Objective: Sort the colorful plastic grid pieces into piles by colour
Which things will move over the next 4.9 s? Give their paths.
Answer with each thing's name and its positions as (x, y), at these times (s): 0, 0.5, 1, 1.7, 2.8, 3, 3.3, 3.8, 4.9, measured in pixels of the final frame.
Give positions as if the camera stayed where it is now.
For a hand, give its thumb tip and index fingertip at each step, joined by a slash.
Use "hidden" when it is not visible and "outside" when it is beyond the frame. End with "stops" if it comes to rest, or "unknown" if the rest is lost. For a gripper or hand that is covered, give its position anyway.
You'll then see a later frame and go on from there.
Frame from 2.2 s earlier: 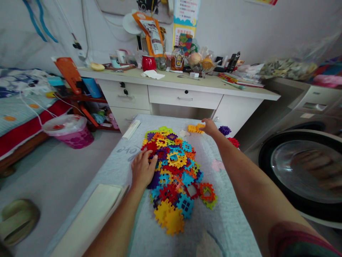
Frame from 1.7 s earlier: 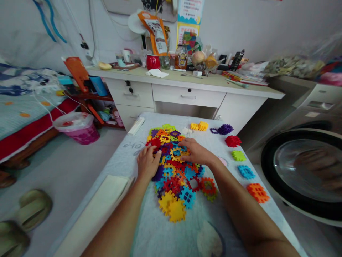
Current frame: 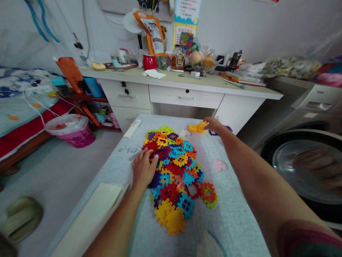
yellow lattice grid piece: (181, 161) (181, 161) (181, 161) (186, 157) (196, 128) (202, 123) stops
blue grid piece: (188, 146) (188, 146) (188, 146) (188, 146) (188, 146) (188, 146) (188, 146) (188, 146) (248, 165)
right hand: (204, 129)/(203, 122) (203, 129)/(203, 121) (190, 157)/(187, 154) (190, 155)/(188, 156) (198, 131)/(198, 127) (200, 127)/(201, 121) (202, 129)/(202, 122) (198, 130)/(198, 123) (251, 173)/(239, 159)

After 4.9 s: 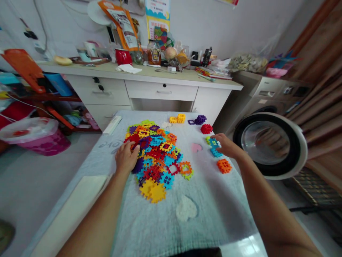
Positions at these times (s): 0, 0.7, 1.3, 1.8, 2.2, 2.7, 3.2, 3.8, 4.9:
blue grid piece: (215, 143) (217, 151) stops
yellow square frame piece: (166, 147) (166, 147) (166, 147) (168, 149) (179, 119) (182, 115) stops
orange grid piece: (172, 138) (172, 138) (172, 138) (172, 138) (172, 138) (172, 138) (172, 138) (173, 137) (226, 163)
right hand: (218, 149)/(209, 139) (221, 153)/(211, 144) (164, 151)/(167, 143) (170, 154)/(168, 147) (180, 127)/(178, 119) (183, 118)/(181, 114) (181, 122)/(179, 118) (175, 140)/(173, 134) (233, 168)/(222, 157)

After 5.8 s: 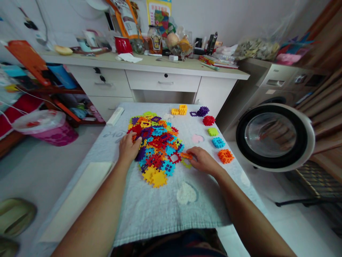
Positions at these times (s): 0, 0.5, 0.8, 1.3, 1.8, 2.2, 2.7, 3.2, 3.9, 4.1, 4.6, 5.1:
orange round-hole grid piece: (186, 156) (188, 152) (189, 151) (225, 151) (225, 155) stops
lime green square frame piece: (187, 163) (187, 163) (187, 163) (187, 163) (187, 163) (189, 161) (203, 143) (213, 128) stops
blue open frame piece: hidden hidden hidden hidden hidden hidden (180, 148) (180, 148) (180, 148) (180, 148) (178, 145) (176, 141)
right hand: (190, 160)/(185, 157) (190, 155)/(190, 145) (190, 156)/(187, 147) (230, 155)/(222, 146) (233, 158)/(224, 148) (193, 167)/(189, 154) (205, 149)/(197, 135) (219, 132)/(209, 124) (216, 134)/(209, 128) (217, 134)/(209, 127) (179, 141)/(171, 136) (182, 144)/(177, 143)

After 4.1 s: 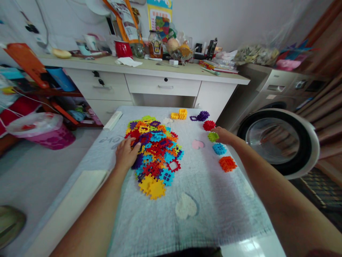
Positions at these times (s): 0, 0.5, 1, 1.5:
blue open frame piece: (180, 154) (178, 151) (175, 148) (204, 140)
right hand: (218, 140)/(210, 132) (179, 148)/(171, 142) (182, 151)/(176, 151) (210, 147)/(206, 145)

